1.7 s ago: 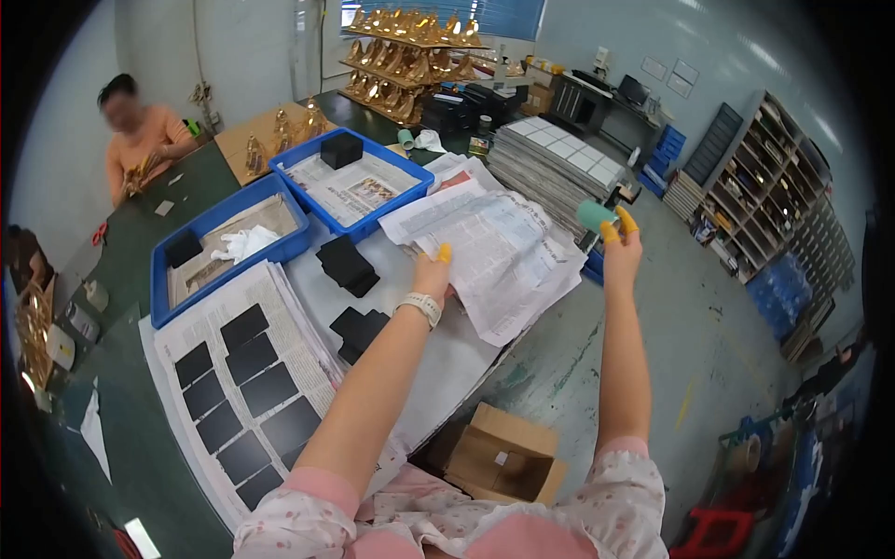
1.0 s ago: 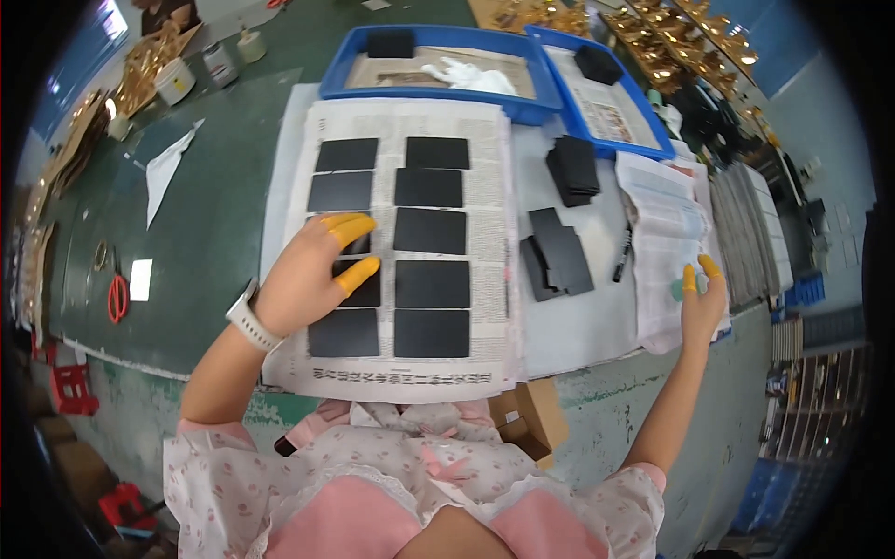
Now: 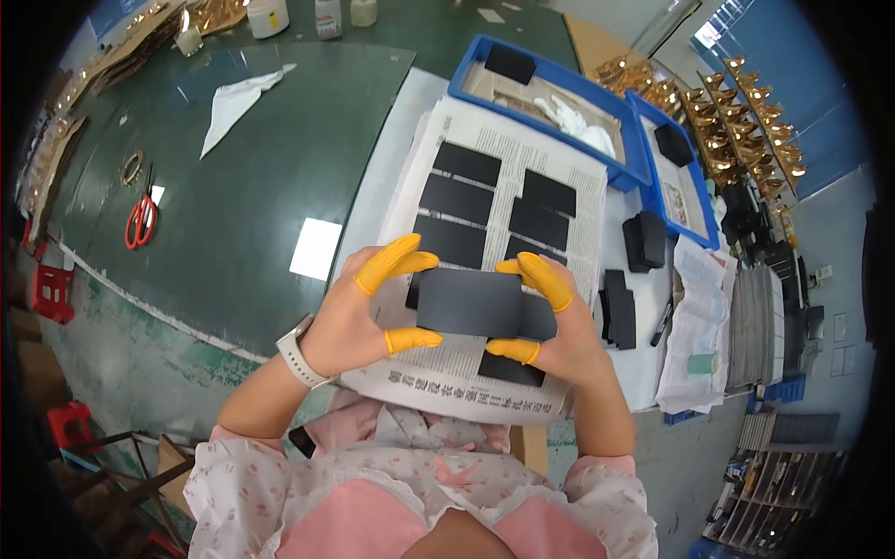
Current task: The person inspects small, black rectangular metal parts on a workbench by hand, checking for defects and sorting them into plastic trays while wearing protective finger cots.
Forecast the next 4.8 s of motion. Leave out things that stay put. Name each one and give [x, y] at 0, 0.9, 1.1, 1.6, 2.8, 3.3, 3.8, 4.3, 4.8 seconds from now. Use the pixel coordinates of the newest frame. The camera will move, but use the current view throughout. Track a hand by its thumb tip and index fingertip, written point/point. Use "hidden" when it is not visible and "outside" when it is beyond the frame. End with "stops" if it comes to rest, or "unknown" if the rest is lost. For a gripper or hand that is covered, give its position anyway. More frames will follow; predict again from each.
black rectangular metal plate: [470, 302] [486, 278] [502, 279] [486, 284] [485, 280] [474, 277] [400, 260] [400, 267] [394, 262]
left hand: [423, 335]/[411, 232] [446, 305]/[444, 213] [446, 323]/[449, 227] [448, 313]/[448, 233] [444, 312]/[446, 230] [433, 275]/[443, 216] [315, 187]/[415, 177] [332, 178]/[425, 186] [324, 175]/[410, 180]
right hand: [484, 345]/[506, 256] [517, 284]/[519, 258] [519, 288]/[524, 266] [520, 287]/[519, 253] [529, 278]/[524, 249] [509, 303]/[509, 281] [403, 321]/[392, 300] [510, 271]/[487, 193] [545, 243]/[489, 183]

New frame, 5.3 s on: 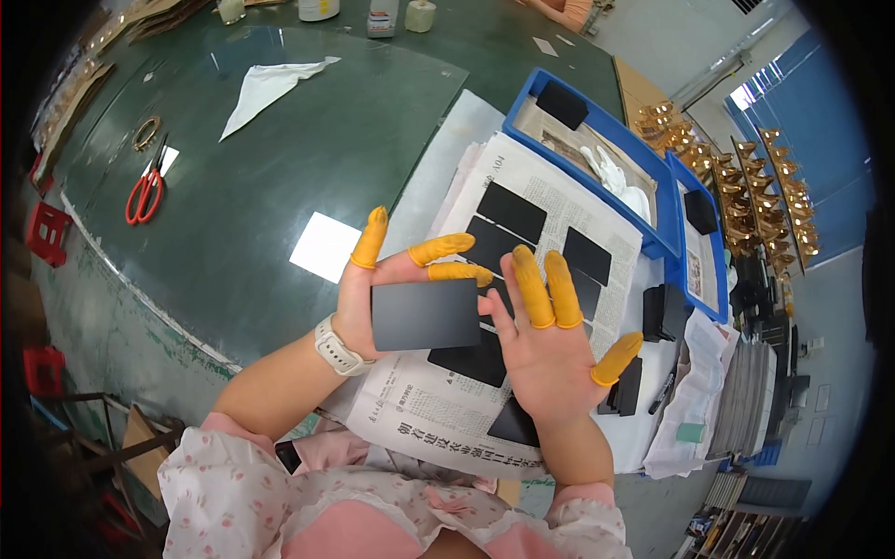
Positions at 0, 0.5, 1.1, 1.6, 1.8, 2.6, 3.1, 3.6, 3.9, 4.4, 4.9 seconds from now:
black rectangular metal plate: [425, 314] [425, 316] [425, 319] [431, 305] [426, 305] [427, 306] [429, 310] [434, 332] [435, 325] [430, 320] [439, 344]
left hand: [362, 202]/[462, 227] [364, 205]/[462, 231] [359, 204]/[460, 234] [355, 198]/[456, 222] [353, 198]/[451, 221] [359, 204]/[449, 227] [355, 201]/[454, 226] [375, 214]/[472, 247] [380, 212]/[471, 244] [380, 213]/[467, 242] [383, 213]/[480, 256]
right hand: [645, 332]/[539, 244] [640, 339]/[542, 249] [600, 359]/[503, 308] [544, 382]/[488, 297] [549, 368]/[500, 288] [397, 435]/[390, 360] [471, 362]/[507, 280] [442, 346]/[496, 266] [425, 366]/[484, 272] [415, 389]/[427, 319] [418, 381]/[455, 288]

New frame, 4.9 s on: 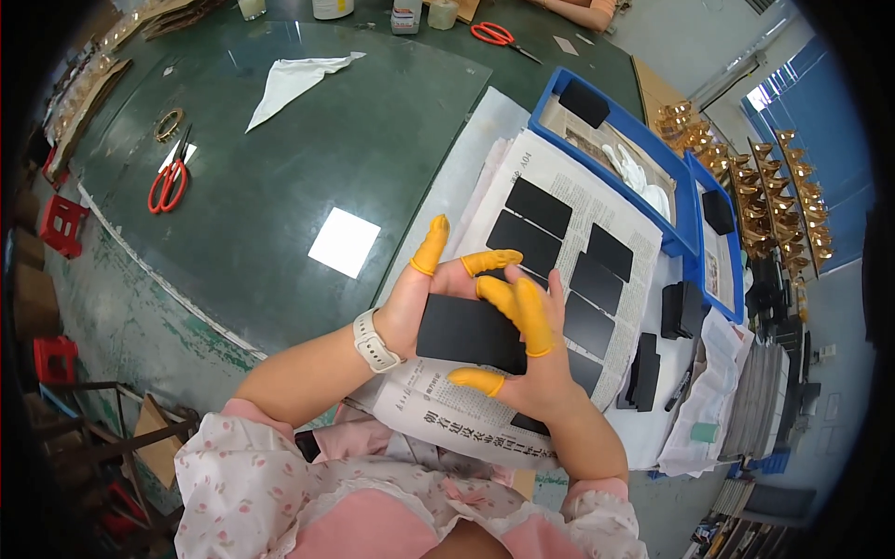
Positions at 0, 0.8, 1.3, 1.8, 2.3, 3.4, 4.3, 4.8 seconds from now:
black rectangular metal plate: [471, 333] [477, 333] [455, 267] [448, 256] [450, 270] hidden [453, 288] [450, 285]
black rectangular metal plate: [496, 350] [496, 350] [496, 350] [496, 350] [527, 353] [477, 313] [564, 322] [560, 318]
left hand: [417, 203]/[511, 248] [422, 203]/[514, 251] [391, 184]/[487, 212] [384, 176]/[480, 198] [400, 188]/[487, 217] [438, 214]/[525, 264] [402, 190]/[497, 229] [393, 188]/[491, 221]
right hand: [448, 369]/[490, 277] [466, 367]/[517, 280] [505, 350]/[553, 271] [494, 382]/[526, 327] [519, 379]/[582, 321] [479, 351]/[532, 268] [516, 353]/[566, 270] [519, 349]/[557, 267]

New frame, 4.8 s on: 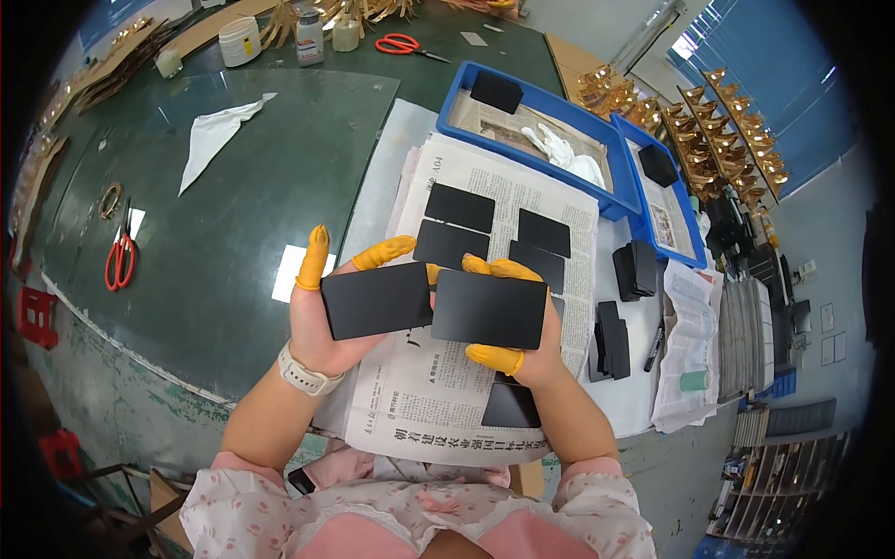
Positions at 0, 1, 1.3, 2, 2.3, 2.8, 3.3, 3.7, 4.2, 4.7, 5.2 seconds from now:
black rectangular metal plate: [488, 309] [489, 300] [490, 303] [385, 291] [379, 285] [376, 278] [378, 278] [378, 281] [405, 312] [391, 332] hidden
black rectangular metal plate: [424, 314] [424, 314] [424, 314] [424, 314] [424, 314] [404, 325] [411, 323] [432, 315] [464, 278] [388, 361] [368, 392]
left hand: [304, 223]/[402, 231] [296, 224]/[398, 229] [313, 224]/[408, 237] [310, 217]/[404, 226] [307, 216]/[401, 224] [305, 214]/[397, 219] [306, 213]/[397, 219] [307, 213]/[398, 221] [344, 226]/[433, 258] [374, 249]/[452, 286] [456, 390]/[416, 282]
right hand: [459, 348]/[479, 260] [462, 339]/[482, 252] [454, 337]/[478, 254] [450, 322]/[454, 286] [440, 333]/[445, 283] [440, 331]/[447, 277] [445, 331]/[451, 271] [451, 326]/[469, 259] [467, 306]/[510, 240] [424, 358]/[436, 302] [457, 316]/[467, 263]

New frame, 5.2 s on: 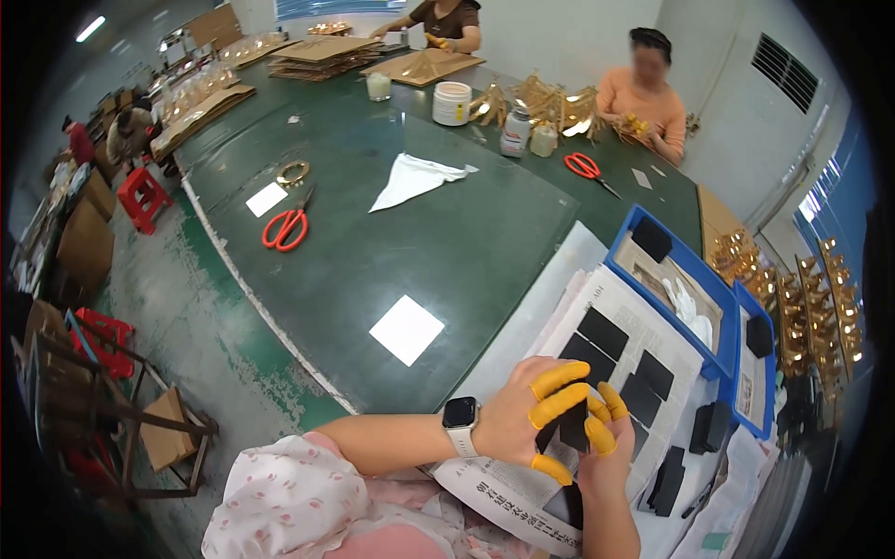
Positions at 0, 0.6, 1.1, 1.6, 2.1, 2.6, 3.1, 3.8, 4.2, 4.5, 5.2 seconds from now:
black rectangular metal plate: hidden hidden [539, 375] [515, 411] hidden hidden hidden hidden hidden hidden [530, 387]
black rectangular metal plate: [571, 423] [563, 425] [606, 407] [557, 419] [540, 411] [537, 410] [537, 408] [538, 408] [536, 406] [537, 409] [603, 415]
left hand: [557, 466]/[578, 378] [565, 449]/[584, 383] [521, 331]/[566, 338] [528, 333]/[578, 380] [527, 330]/[582, 384] [523, 326]/[582, 378] [521, 326]/[580, 378] [520, 322]/[581, 370] [520, 323]/[578, 370] [526, 323]/[581, 374] [506, 306]/[569, 348]
right hand: [579, 414]/[595, 380] [580, 413]/[589, 383] [591, 419]/[633, 373] [539, 438]/[596, 381] [536, 439]/[579, 377] [535, 436]/[590, 374] [538, 436]/[592, 373] [540, 437]/[586, 378] [539, 437]/[581, 379] [537, 437]/[574, 379] [570, 432]/[604, 377]

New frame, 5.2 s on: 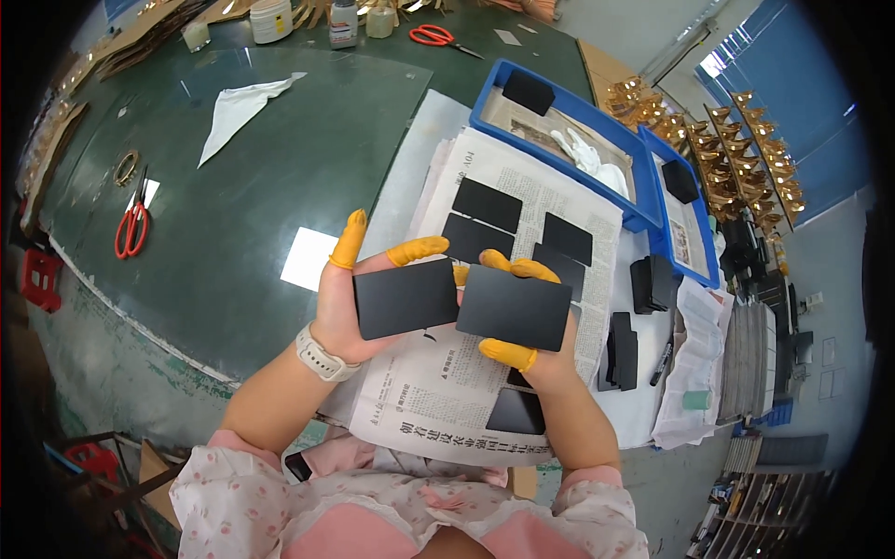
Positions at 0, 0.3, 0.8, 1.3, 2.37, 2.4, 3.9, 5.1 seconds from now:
black rectangular metal plate: [406, 298] [405, 300] [405, 300] [408, 316] hidden hidden hidden hidden
black rectangular metal plate: [513, 307] [511, 309] [510, 309] [502, 317] [437, 329] [436, 330] [398, 330] [421, 303]
black rectangular metal plate: [478, 239] [478, 239] [478, 239] [478, 239] [478, 239] [478, 239] [425, 293] [498, 290]
left hand: [342, 207]/[440, 235] [343, 208]/[437, 235] [345, 210]/[437, 236] [366, 219]/[453, 252] [391, 238]/[468, 264] [391, 238]/[468, 266] [364, 209]/[458, 238] [369, 208]/[460, 246]
right hand: [475, 342]/[500, 259] [471, 348]/[497, 257] [468, 346]/[496, 259] [459, 354]/[489, 265] [427, 354]/[461, 273] [430, 350]/[461, 274] [444, 322]/[449, 241] [460, 330]/[484, 234]

